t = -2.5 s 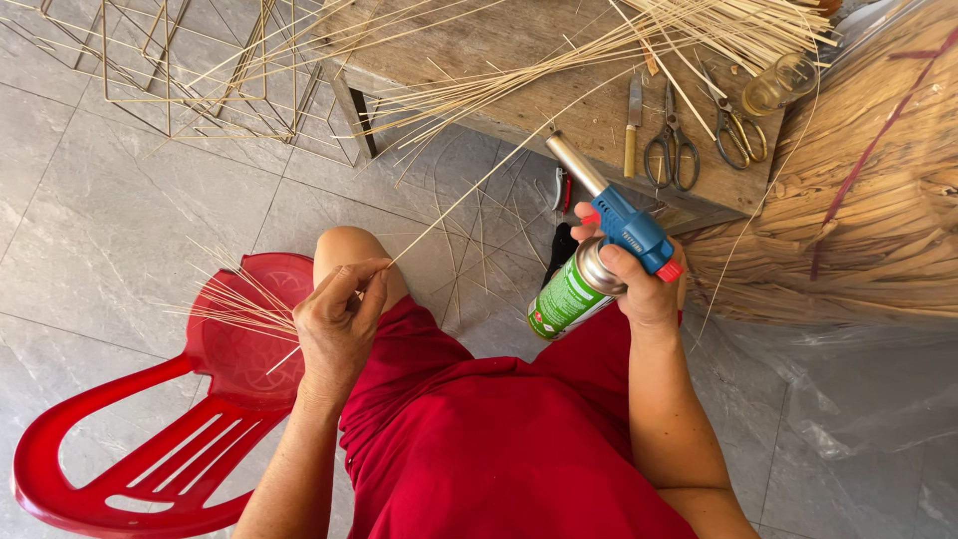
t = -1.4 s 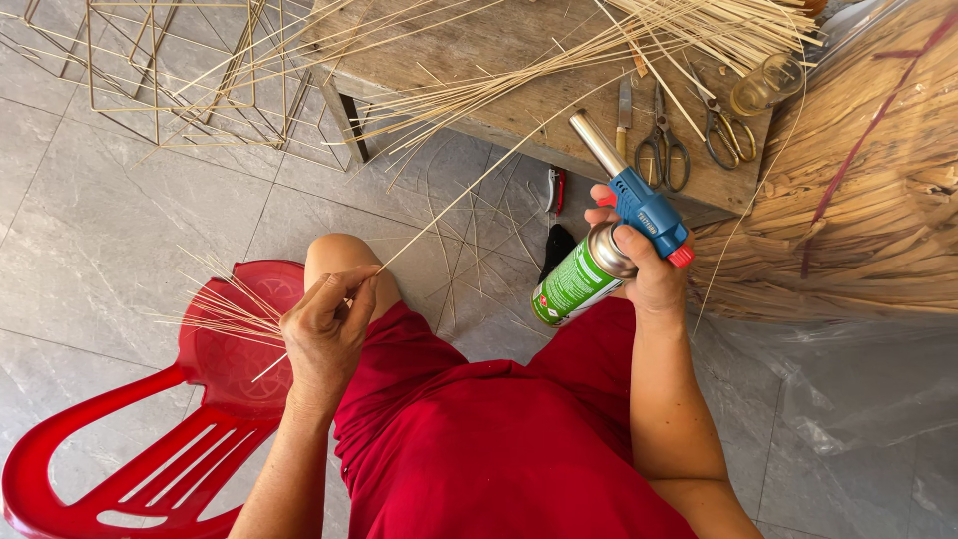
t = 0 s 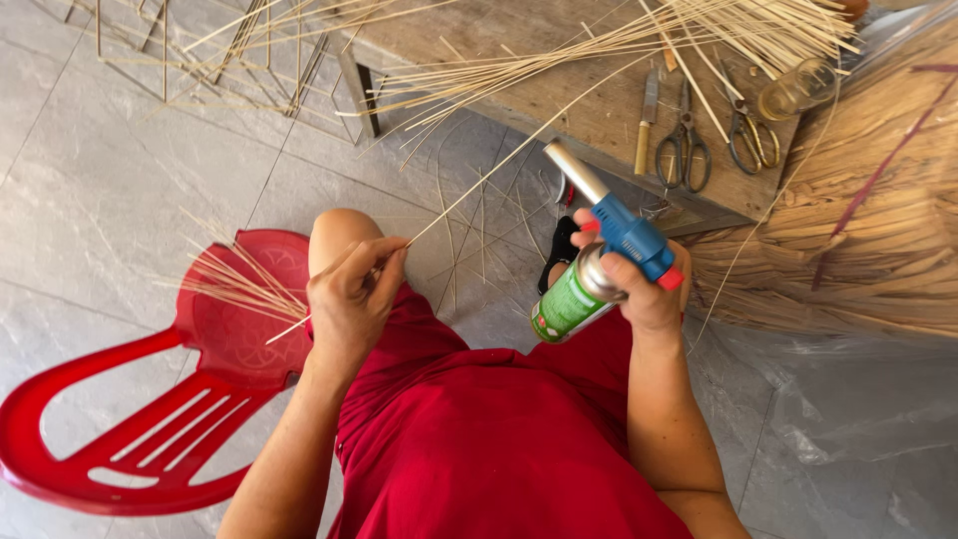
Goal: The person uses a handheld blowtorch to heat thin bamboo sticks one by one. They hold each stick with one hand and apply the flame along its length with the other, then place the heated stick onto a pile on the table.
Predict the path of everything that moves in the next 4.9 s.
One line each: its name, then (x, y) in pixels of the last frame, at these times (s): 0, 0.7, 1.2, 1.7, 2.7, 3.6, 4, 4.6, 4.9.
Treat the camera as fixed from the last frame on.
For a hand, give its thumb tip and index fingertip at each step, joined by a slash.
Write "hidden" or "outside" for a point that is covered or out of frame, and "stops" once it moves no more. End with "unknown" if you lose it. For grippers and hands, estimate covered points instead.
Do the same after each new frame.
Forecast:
blue blowtorch with green gas canister: (608, 262) (577, 278) (584, 236) (549, 306) (536, 241) (526, 263) (578, 241) (562, 249) (533, 271)
thin bamboo stick: (476, 186) (536, 168) (560, 188) (492, 172) (477, 230) (582, 193) (503, 243) (518, 226) (505, 195)
left hand: (399, 250)/(400, 240) (467, 237)/(470, 227) (450, 277)/(453, 268) (432, 246)/(438, 241) (394, 313)/(403, 307) (456, 301)/(456, 303) (395, 339)/(399, 337) (414, 332)/(423, 315) (463, 261)/(472, 257)
right hand: (610, 259)/(602, 218) (582, 282)/(570, 228) (586, 232)/(574, 178) (542, 328)/(526, 275) (535, 236)/(521, 198) (513, 268)/(506, 229) (571, 236)/(584, 189) (555, 247)/(553, 204) (524, 276)/(519, 228)

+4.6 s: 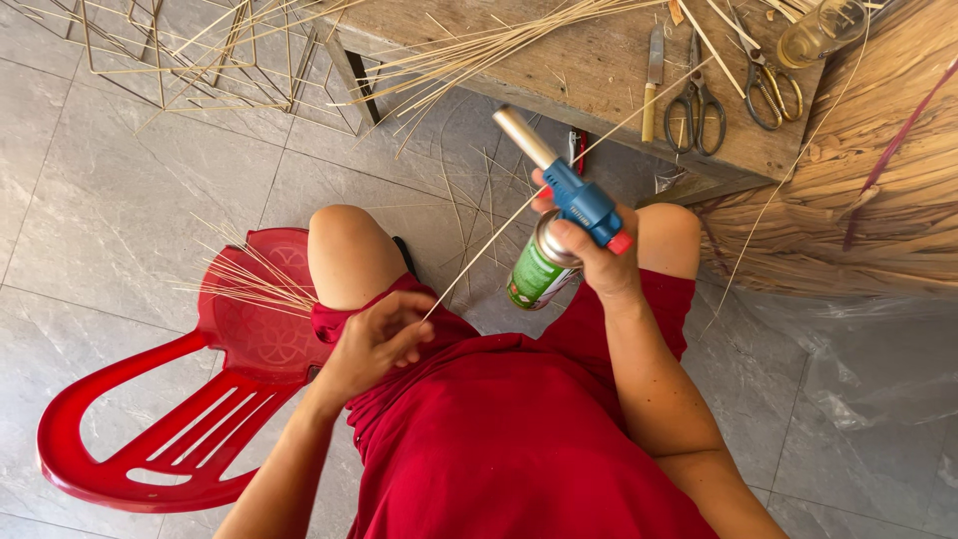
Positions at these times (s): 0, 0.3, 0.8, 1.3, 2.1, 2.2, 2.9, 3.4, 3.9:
blue blowtorch with green gas canister: (566, 228) (538, 252) (605, 261) (648, 208) (637, 211) (611, 234) (568, 207) (576, 177) (587, 169)
thin bamboo stick: (524, 205) (507, 177) (492, 177) (491, 192) (488, 189) (487, 188) (493, 209) outside outside
left hand: (423, 321)/(432, 304) (466, 247)/(476, 242) (434, 264)/(445, 262) (428, 279)/(439, 276) (427, 278)/(439, 274) (426, 276)/(437, 273) (457, 242)/(464, 231) outside outside
right hand: (558, 226)/(554, 181) (529, 259)/(521, 209) (600, 266)/(589, 223) (654, 199)/(650, 153) (641, 208)/(636, 161) (611, 237)/(599, 198) (573, 200)/(554, 157) (581, 179)/(562, 135) (592, 172)/(573, 136)

